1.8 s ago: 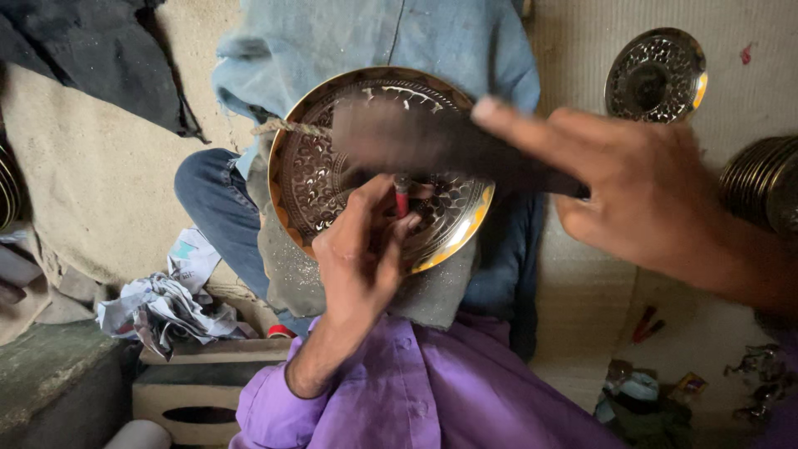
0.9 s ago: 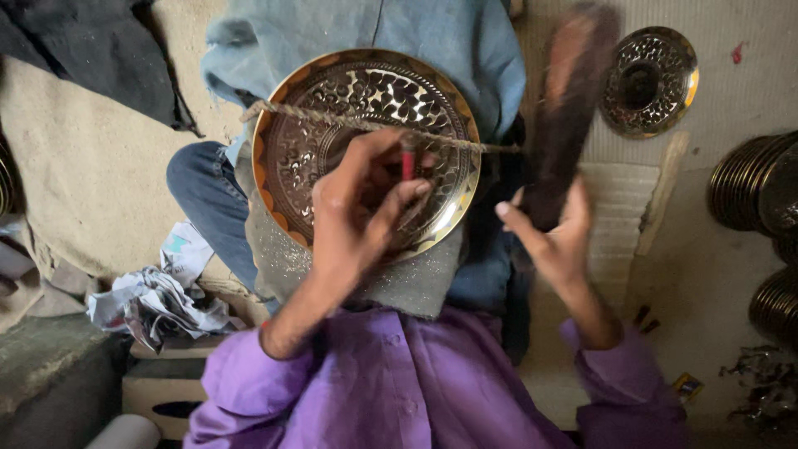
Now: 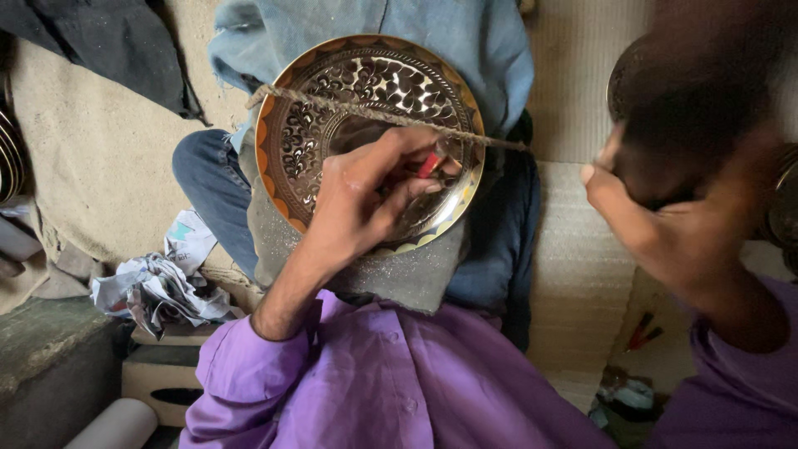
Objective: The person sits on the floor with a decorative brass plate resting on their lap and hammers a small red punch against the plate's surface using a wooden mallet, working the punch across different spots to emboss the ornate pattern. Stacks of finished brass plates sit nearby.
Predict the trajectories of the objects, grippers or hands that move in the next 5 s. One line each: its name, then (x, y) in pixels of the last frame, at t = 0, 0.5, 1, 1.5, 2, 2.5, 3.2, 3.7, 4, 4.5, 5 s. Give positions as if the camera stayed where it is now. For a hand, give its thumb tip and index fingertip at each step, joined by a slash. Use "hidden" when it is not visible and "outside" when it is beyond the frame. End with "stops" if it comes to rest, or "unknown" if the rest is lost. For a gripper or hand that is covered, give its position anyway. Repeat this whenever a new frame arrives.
dark wooden mallet: (692, 106) (566, 96) (502, 141) (551, 101) (501, 141) (526, 125) (572, 243) (641, 319) (650, 308) (606, 299) (583, 257)
small red punch: (429, 165) (429, 165) (428, 166) (428, 165) (426, 168) (419, 158) (451, 183) (460, 236) (462, 238) stops
left hand: (429, 181)/(434, 136) (430, 183)/(430, 138) (431, 187)/(425, 147) (426, 185)/(425, 145) (428, 185)/(418, 154) (423, 175)/(424, 138) (448, 207)/(476, 154) (444, 253)/(495, 232) (446, 259)/(496, 232) (449, 266)/(502, 237) (446, 261)/(499, 243)
right hand: (586, 173)/(640, 90) (564, 190)/(556, 97) (568, 184)/(558, 106) (562, 177)/(567, 89) (568, 173)/(568, 83) (584, 163)/(577, 78) (482, 249)/(522, 235) (541, 318)/(601, 308) (555, 313)/(633, 304) (571, 298)/(627, 290) (559, 293)/(623, 263)

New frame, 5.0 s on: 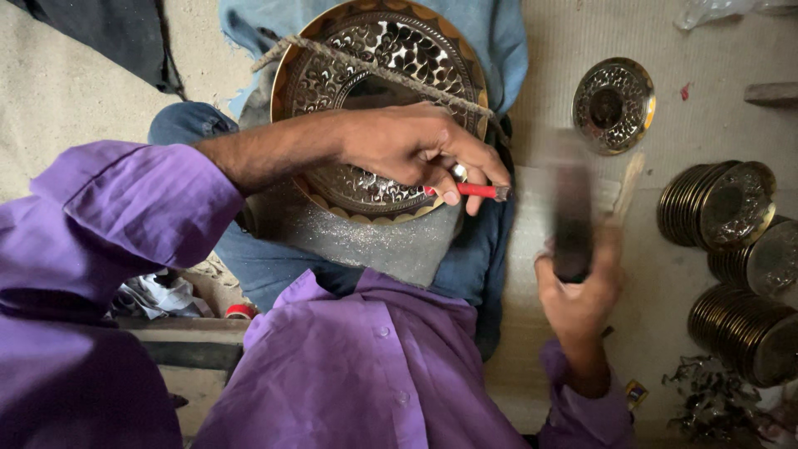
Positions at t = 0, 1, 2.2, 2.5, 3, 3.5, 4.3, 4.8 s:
dark wooden mallet: (571, 218) (555, 205) (632, 200) (623, 194) (557, 173) (660, 124) (626, 99) (545, 123)
small red punch: (474, 190) (475, 187) (480, 176) (478, 181) (480, 135) (485, 144) (483, 141) (479, 142)
left hand: (458, 207)/(509, 189) (459, 205)/(514, 188) (467, 195)/(522, 171) (461, 197)/(517, 176) (476, 170)/(501, 104) (482, 171)/(512, 116) (481, 169)/(506, 115) (476, 169)/(498, 116)
right hand: (546, 256)/(609, 216) (555, 241)/(592, 206) (556, 228)/(590, 204) (543, 234)/(612, 191) (484, 206)/(524, 183) (589, 187)/(695, 132) (564, 176)/(632, 94) (565, 172)/(623, 83)

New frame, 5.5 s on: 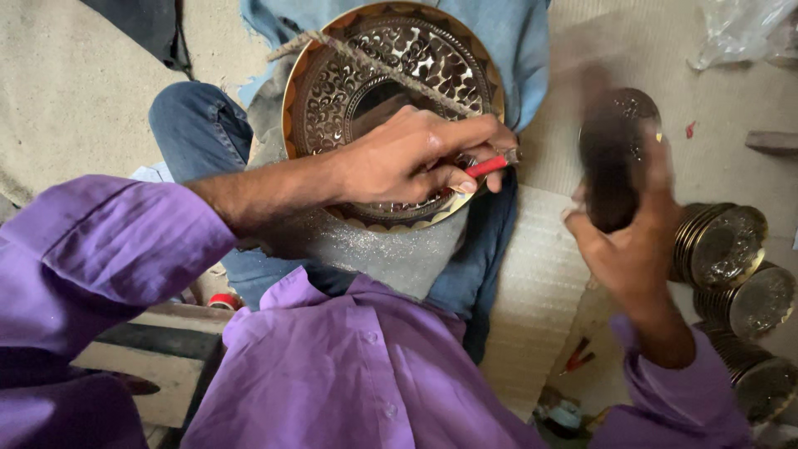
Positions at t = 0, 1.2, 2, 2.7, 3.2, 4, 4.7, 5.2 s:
dark wooden mallet: (607, 143) (562, 140) (583, 150) (706, 161) (614, 118) (603, 115) (555, 127) (623, 103)
small red punch: (487, 166) (485, 156) (480, 138) (487, 137) (485, 138) (482, 138) (478, 140) (472, 123)
left hand: (481, 193)/(512, 143) (474, 180)/(507, 129) (477, 163)/(491, 101) (485, 160)/(505, 107) (482, 159)/(502, 112) (478, 159)/(498, 115) (476, 161)/(490, 120) (466, 145)/(480, 91)
right hand: (567, 207)/(639, 135) (571, 201)/(616, 123) (502, 204)/(535, 188) (610, 170)/(646, 165) (576, 184)/(638, 95) (570, 174)/(631, 95) (589, 179)/(611, 99) (612, 156)/(698, 87)

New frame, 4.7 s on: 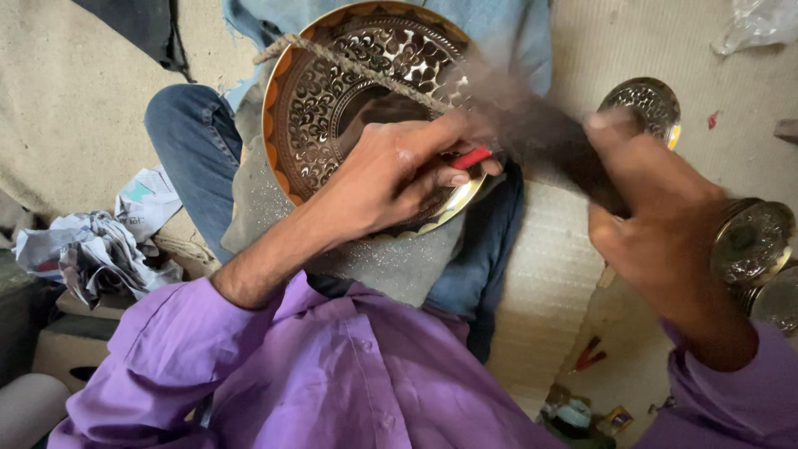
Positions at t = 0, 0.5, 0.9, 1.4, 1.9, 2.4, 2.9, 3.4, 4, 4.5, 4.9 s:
dark wooden mallet: (557, 140) (634, 113) (573, 117) (579, 110) (548, 115) (617, 114) (549, 135) (602, 100) (546, 106) (546, 116) (641, 83)
small red punch: (470, 158) (462, 140) (466, 143) (442, 128) (444, 133) (446, 141) (447, 141) (449, 138) (448, 140) (443, 140) (440, 126)
left hand: (467, 180)/(483, 137) (458, 163)/(470, 106) (454, 162)/(473, 111) (452, 151)/(450, 98) (449, 155)/(445, 118) (450, 157)/(450, 118) (451, 157)/(452, 115) (451, 160)/(456, 113) (448, 161)/(450, 122) (442, 164)/(436, 133) (444, 149)/(446, 101)
right hand: (595, 193)/(618, 112) (622, 169)/(719, 99) (589, 182)/(612, 96) (573, 182)/(619, 86) (580, 155)/(616, 80) (599, 169)/(626, 75) (598, 176)/(583, 79) (590, 164)/(620, 57) (607, 173)/(560, 97) (615, 170)/(559, 98) (612, 144)/(685, 42)

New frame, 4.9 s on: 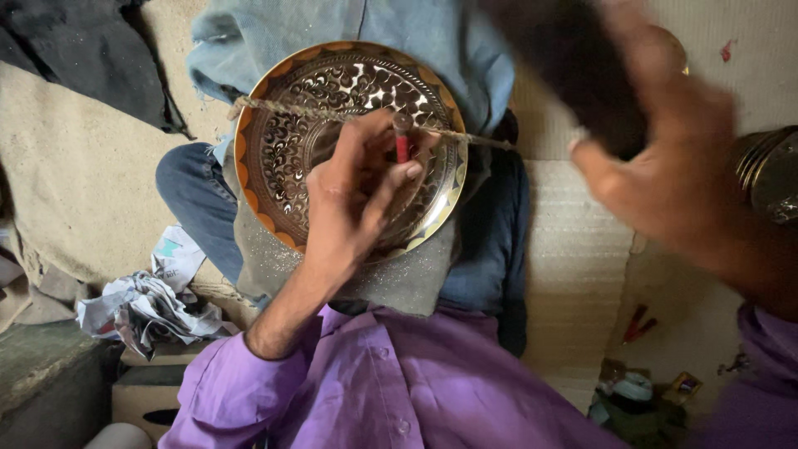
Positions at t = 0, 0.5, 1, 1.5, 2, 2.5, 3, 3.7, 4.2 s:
dark wooden mallet: (580, 69) (506, 126) (469, 126) (456, 133) (436, 115) (429, 89) (461, 116) (420, 81) (415, 112)
small red punch: (403, 146) (406, 157) (357, 179) (361, 185) (364, 171) stops
left hand: (413, 166)/(402, 123) (412, 172)/(402, 133) (376, 189)/(340, 160) (375, 188)/(348, 163) (380, 182)/(354, 150) (378, 184)/(349, 153) (380, 182)/(354, 146) (377, 184)/(355, 151) (373, 183)/(352, 154)
right hand: (574, 127)/(601, 30) (567, 148)/(524, 66) (552, 171)/(495, 90) (541, 145)/(423, 102) (517, 150)/(424, 56) (543, 147)/(445, 72) (534, 160)/(443, 45) (522, 136)/(446, 36) (539, 151)/(422, 87)

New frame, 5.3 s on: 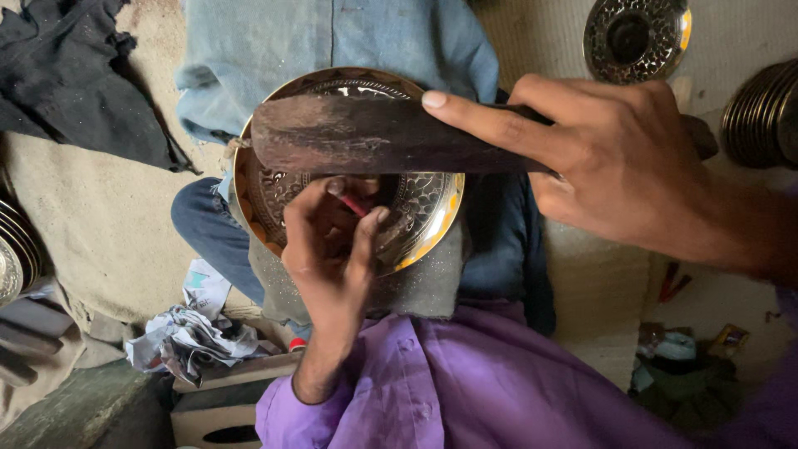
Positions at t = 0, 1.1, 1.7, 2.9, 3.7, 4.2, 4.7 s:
dark wooden mallet: (449, 137) (386, 131) (445, 65) (410, 118) (420, 121) (434, 104) (529, 148)
small red punch: (353, 205) (354, 201) (348, 202) (350, 199) (351, 195) (307, 211) (384, 192)
left hand: (374, 212)/(332, 179) (374, 209)/(341, 192) (365, 207)/(333, 185) (361, 208)/(333, 186) (361, 209)/(338, 184) (340, 211)/(300, 192) (405, 213)/(371, 163)
right hand: (529, 156)/(441, 107) (486, 150)/(380, 86) (486, 156)/(423, 55) (539, 142)/(429, 111) (554, 150)/(436, 115) (508, 158)/(460, 56) (490, 210)/(521, 181)

